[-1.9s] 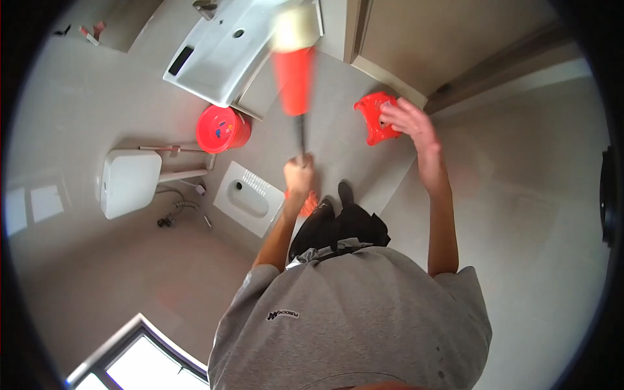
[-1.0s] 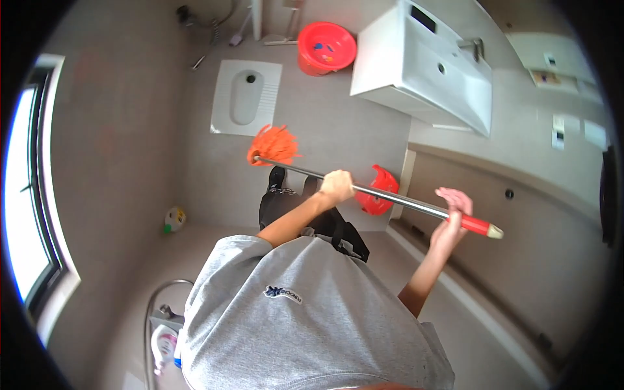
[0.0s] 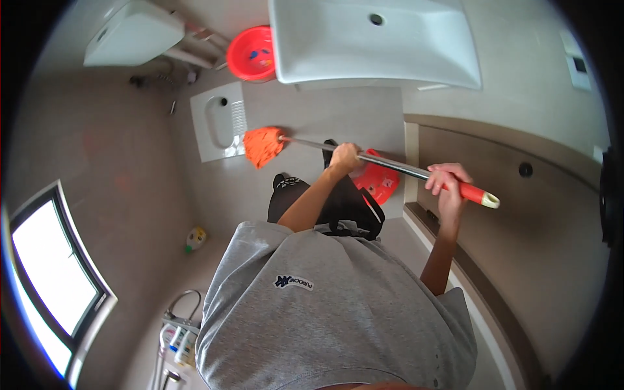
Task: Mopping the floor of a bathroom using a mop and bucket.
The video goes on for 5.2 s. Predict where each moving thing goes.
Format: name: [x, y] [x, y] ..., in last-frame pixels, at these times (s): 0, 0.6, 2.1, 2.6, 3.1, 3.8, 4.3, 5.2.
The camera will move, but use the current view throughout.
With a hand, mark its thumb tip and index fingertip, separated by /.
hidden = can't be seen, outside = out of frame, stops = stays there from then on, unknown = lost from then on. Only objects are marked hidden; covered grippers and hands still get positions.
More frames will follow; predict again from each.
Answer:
orange string mop with metal pole and red grip: [351, 153] [398, 178] [309, 201] [454, 166] [396, 173] [279, 236] [322, 205] [520, 201]
left hand: [362, 155]/[360, 153] [406, 176]/[408, 173] [315, 184]/[312, 185] [441, 163]/[441, 159] [401, 170]/[400, 167] [287, 215]/[288, 216] [325, 188]/[323, 190] [494, 190]/[489, 186]
right hand: [446, 172]/[437, 169] [409, 270]/[405, 266] [370, 208]/[361, 211] [502, 236]/[500, 230] [465, 230]/[459, 218] [296, 240]/[292, 244] [376, 198]/[368, 200] [545, 290]/[548, 290]

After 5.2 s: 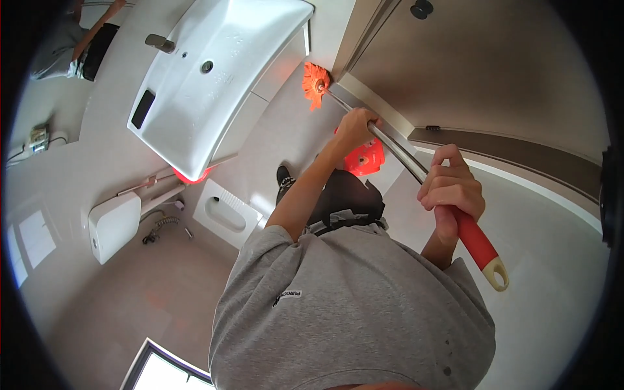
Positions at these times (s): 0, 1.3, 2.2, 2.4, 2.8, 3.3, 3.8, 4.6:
orange string mop with metal pole and red grip: [371, 126] [294, 264] [289, 335] [294, 299] [275, 212] [270, 213] [323, 327] [370, 294]
left hand: [378, 122]/[372, 123] [301, 251]/[294, 246] [283, 318]/[281, 310] [287, 286]/[285, 280] [279, 212]/[277, 208] [277, 207]/[271, 204] [315, 312]/[312, 305] [357, 280]/[357, 275]
right hand: [432, 201]/[431, 200] [272, 332]/[271, 331] [272, 374]/[276, 376] [278, 349]/[282, 350] [282, 276]/[278, 270] [280, 274]/[277, 272] [317, 377]/[317, 378] [354, 351]/[354, 344]

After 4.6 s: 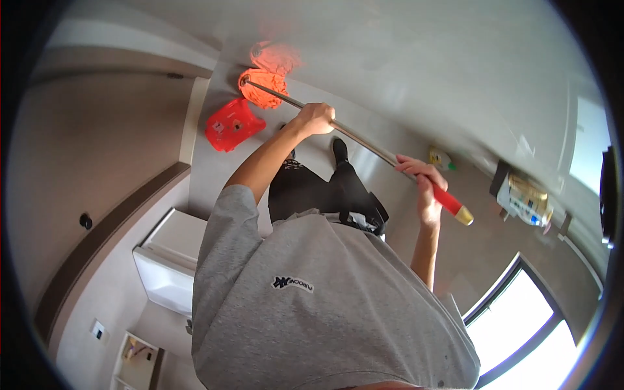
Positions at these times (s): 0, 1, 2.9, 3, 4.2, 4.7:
orange string mop with metal pole and red grip: [331, 122] [268, 133] [367, 219] [364, 220] [233, 283] [293, 287]
left hand: [332, 123]/[326, 122] [280, 127]/[274, 128] [348, 206]/[349, 203] [346, 206]/[347, 202] [229, 249]/[235, 250] [283, 255]/[286, 252]
right hand: [420, 174]/[409, 171] [322, 189]/[312, 185] [355, 254]/[356, 248] [350, 252]/[351, 247] [261, 314]/[260, 320] [298, 317]/[301, 324]

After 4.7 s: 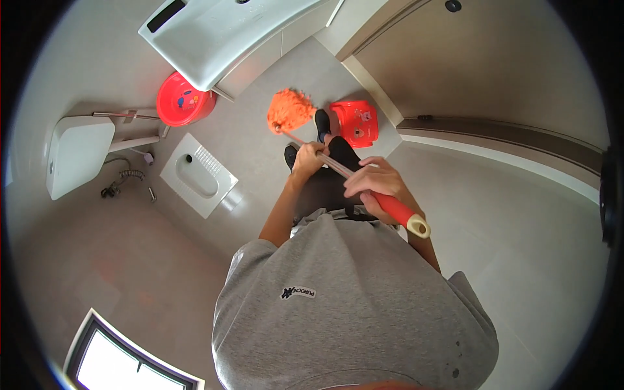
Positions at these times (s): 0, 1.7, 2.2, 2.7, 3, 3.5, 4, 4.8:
orange string mop with metal pole and red grip: [321, 156] [358, 129] [432, 114] [385, 132] [328, 116] [350, 175] [368, 250] [312, 112]
left hand: [327, 150]/[324, 151] [308, 139]/[324, 141] [407, 120]/[409, 123] [368, 137]/[367, 138] [308, 120]/[308, 120] [323, 149]/[323, 151] [348, 227]/[348, 228] [300, 104]/[297, 104]
right hand: [362, 197]/[355, 196] [439, 148]/[444, 144] [485, 146]/[489, 139] [443, 171]/[440, 159] [379, 160]/[381, 149] [385, 247]/[393, 246] [371, 304]/[380, 302] [320, 170]/[324, 159]

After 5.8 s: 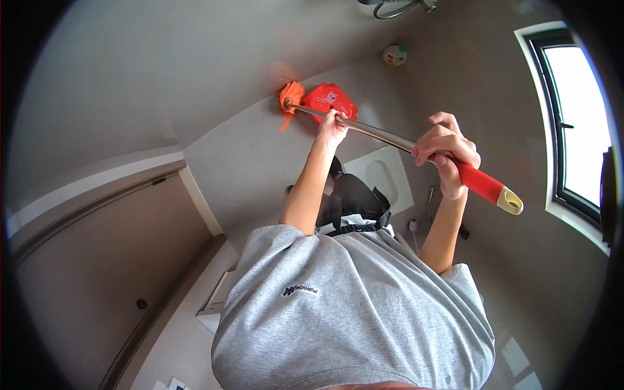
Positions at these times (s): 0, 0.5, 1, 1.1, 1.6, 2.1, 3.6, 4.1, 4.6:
orange string mop with metal pole and red grip: [343, 121] [271, 202] [247, 245] [237, 241] [182, 161] [166, 168] [125, 176] [132, 203] [227, 264]
left hand: [335, 108]/[336, 110] [282, 184]/[282, 186] [258, 231]/[260, 235] [251, 227]/[252, 230] [218, 145]/[220, 139] [204, 144]/[204, 142] [152, 161]/[150, 161] [156, 173]/[156, 174] [242, 236]/[242, 233]
right hand: [437, 157]/[426, 149] [290, 195]/[282, 195] [229, 234]/[228, 239] [215, 226]/[213, 231] [140, 186]/[133, 192] [124, 193]/[115, 200] [95, 192]/[91, 197] [87, 222]/[92, 222] [177, 286]/[179, 291]

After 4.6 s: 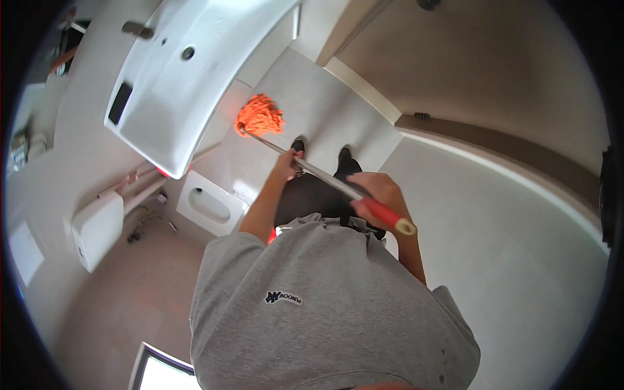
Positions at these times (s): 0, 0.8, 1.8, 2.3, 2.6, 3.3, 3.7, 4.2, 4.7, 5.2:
orange string mop with metal pole and red grip: [296, 160] [279, 184] [248, 179] [239, 177] [245, 173] [236, 163] [267, 161] [304, 127] [341, 146] [450, 177]
brown door with black knob: [463, 58] [493, 70] [500, 83] [471, 168] [466, 208] [487, 232] [481, 222] [477, 232] [508, 240] [508, 240]
left hand: [296, 151]/[298, 151] [274, 167]/[276, 166] [245, 163]/[245, 161] [239, 160]/[241, 160] [247, 158]/[248, 159] [243, 149]/[240, 151] [271, 147]/[272, 147] [308, 124]/[305, 124] [349, 130]/[349, 133] [415, 150]/[414, 153]
right hand: [355, 202]/[354, 178] [421, 1]/[413, 6] [415, 49]/[411, 50] [413, 186]/[409, 183] [421, 224]/[428, 222] [436, 252]/[442, 252] [432, 256]/[436, 256] [422, 259]/[425, 260] [388, 258]/[385, 250] [497, 279]/[495, 268]

